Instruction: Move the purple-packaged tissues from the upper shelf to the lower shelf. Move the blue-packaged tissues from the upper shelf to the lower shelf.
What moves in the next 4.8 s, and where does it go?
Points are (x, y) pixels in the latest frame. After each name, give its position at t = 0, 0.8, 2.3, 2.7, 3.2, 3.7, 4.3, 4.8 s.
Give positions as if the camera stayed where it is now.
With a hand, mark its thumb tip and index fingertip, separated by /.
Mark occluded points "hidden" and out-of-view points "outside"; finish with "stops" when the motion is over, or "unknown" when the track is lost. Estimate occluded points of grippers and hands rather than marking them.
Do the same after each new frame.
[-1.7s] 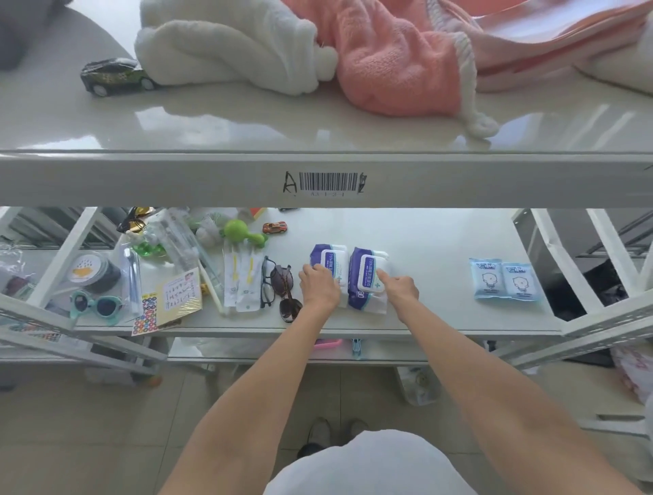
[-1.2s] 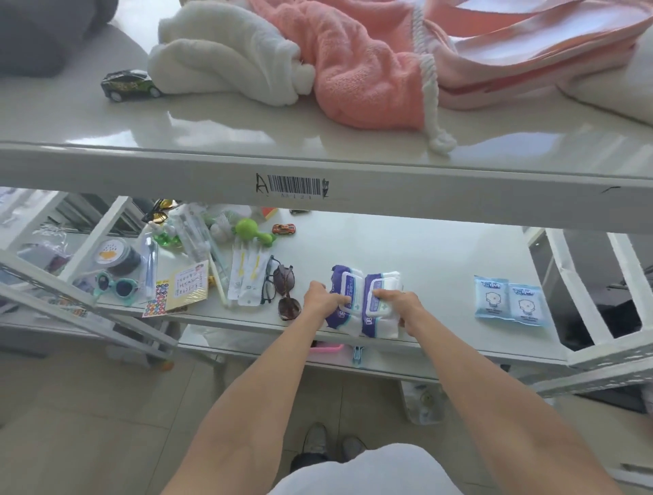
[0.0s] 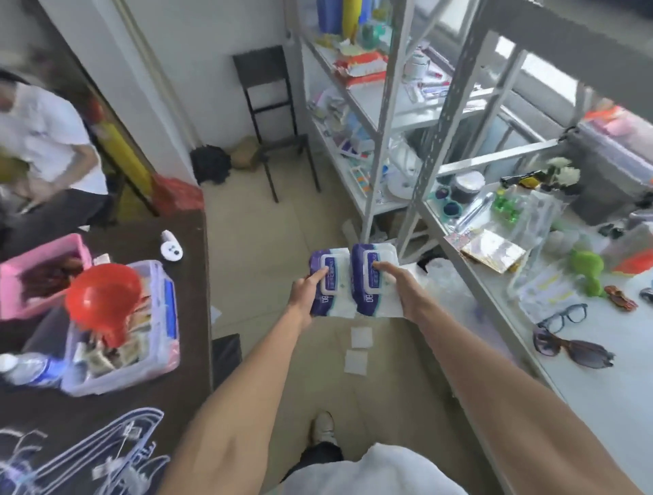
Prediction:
purple and white tissue pack: (331, 282) (259, 222) (262, 91) (312, 98) (369, 98) (373, 92) (370, 97) (370, 97)
purple and white tissue pack: (375, 280) (292, 210) (281, 80) (325, 95) (371, 97) (382, 101) stops
left hand: (330, 272)/(334, 279) (258, 206)/(258, 215) (262, 73)/(262, 80) (313, 81)/(314, 92) (371, 81)/(372, 89) (370, 93)/(386, 80) (358, 102)/(357, 106) (327, 154)/(333, 165)
right hand: (372, 270)/(367, 274) (282, 199)/(283, 209) (276, 68)/(276, 75) (321, 87)/(323, 90) (372, 86)/(376, 96) (386, 92)/(401, 102) (372, 110)/(374, 113) (288, 182)/(293, 189)

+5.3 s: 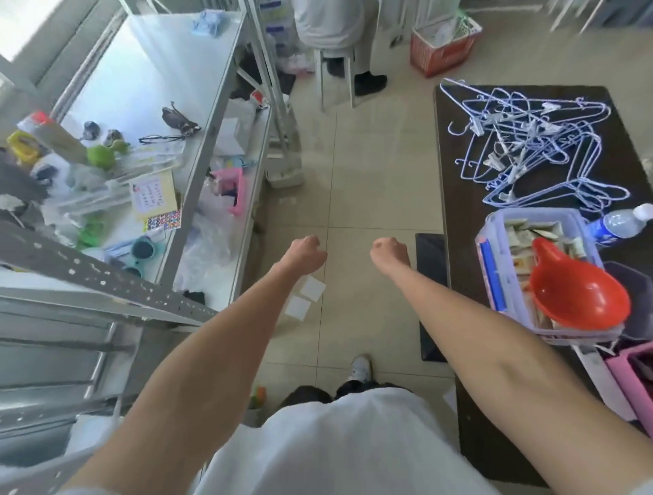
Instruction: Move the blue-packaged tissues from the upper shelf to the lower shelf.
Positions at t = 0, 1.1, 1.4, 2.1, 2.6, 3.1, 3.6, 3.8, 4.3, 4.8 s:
pair of light blue tissue packs: (209, 22) (209, 22) (209, 22) (209, 20) (206, 41) (205, 50) (207, 42) (205, 52) (265, 124) (303, 197)
left hand: (318, 254)/(316, 246) (324, 71)/(323, 73) (310, 37)/(309, 42) outside/(221, 9) (209, 22)/(212, 37) (195, 18)/(202, 45) (208, 13)/(206, 29) (208, 16)/(204, 33) (265, 95)/(254, 96) (304, 178)/(300, 178)
right hand: (383, 255)/(375, 262) (363, 65)/(356, 73) (338, 31)/(333, 40) (239, 1)/(236, 8) (210, 14)/(214, 16) (211, 25)/(215, 33) (220, 19)/(216, 26) (215, 20)/(212, 25) (262, 101)/(268, 107) (298, 180)/(309, 173)

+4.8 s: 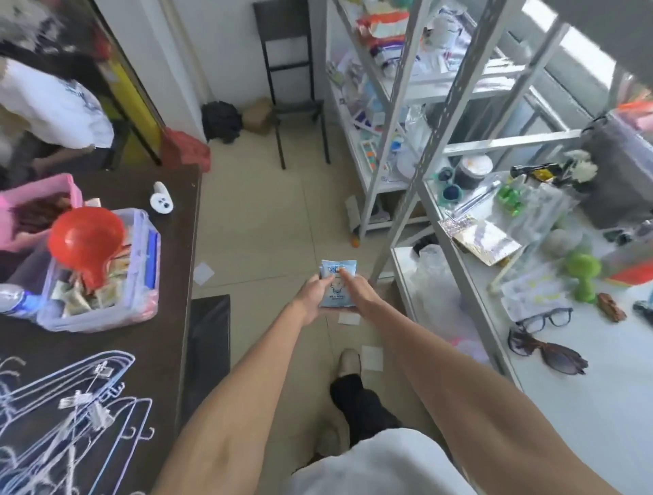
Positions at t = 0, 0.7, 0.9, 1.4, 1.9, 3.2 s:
pair of light blue tissue packs: (337, 283) (289, 164) (281, 132) (295, 89) (360, 80) (414, 86)
left hand: (335, 278)/(340, 280) (287, 151)/(288, 153) (277, 118)/(278, 121) (293, 71)/(294, 74) (361, 56)/(361, 68) (395, 55)/(405, 62)
right hand: (339, 271)/(331, 285) (285, 146)/(290, 157) (277, 114)/(280, 125) (293, 69)/(293, 77) (364, 50)/(357, 57) (412, 73)/(426, 82)

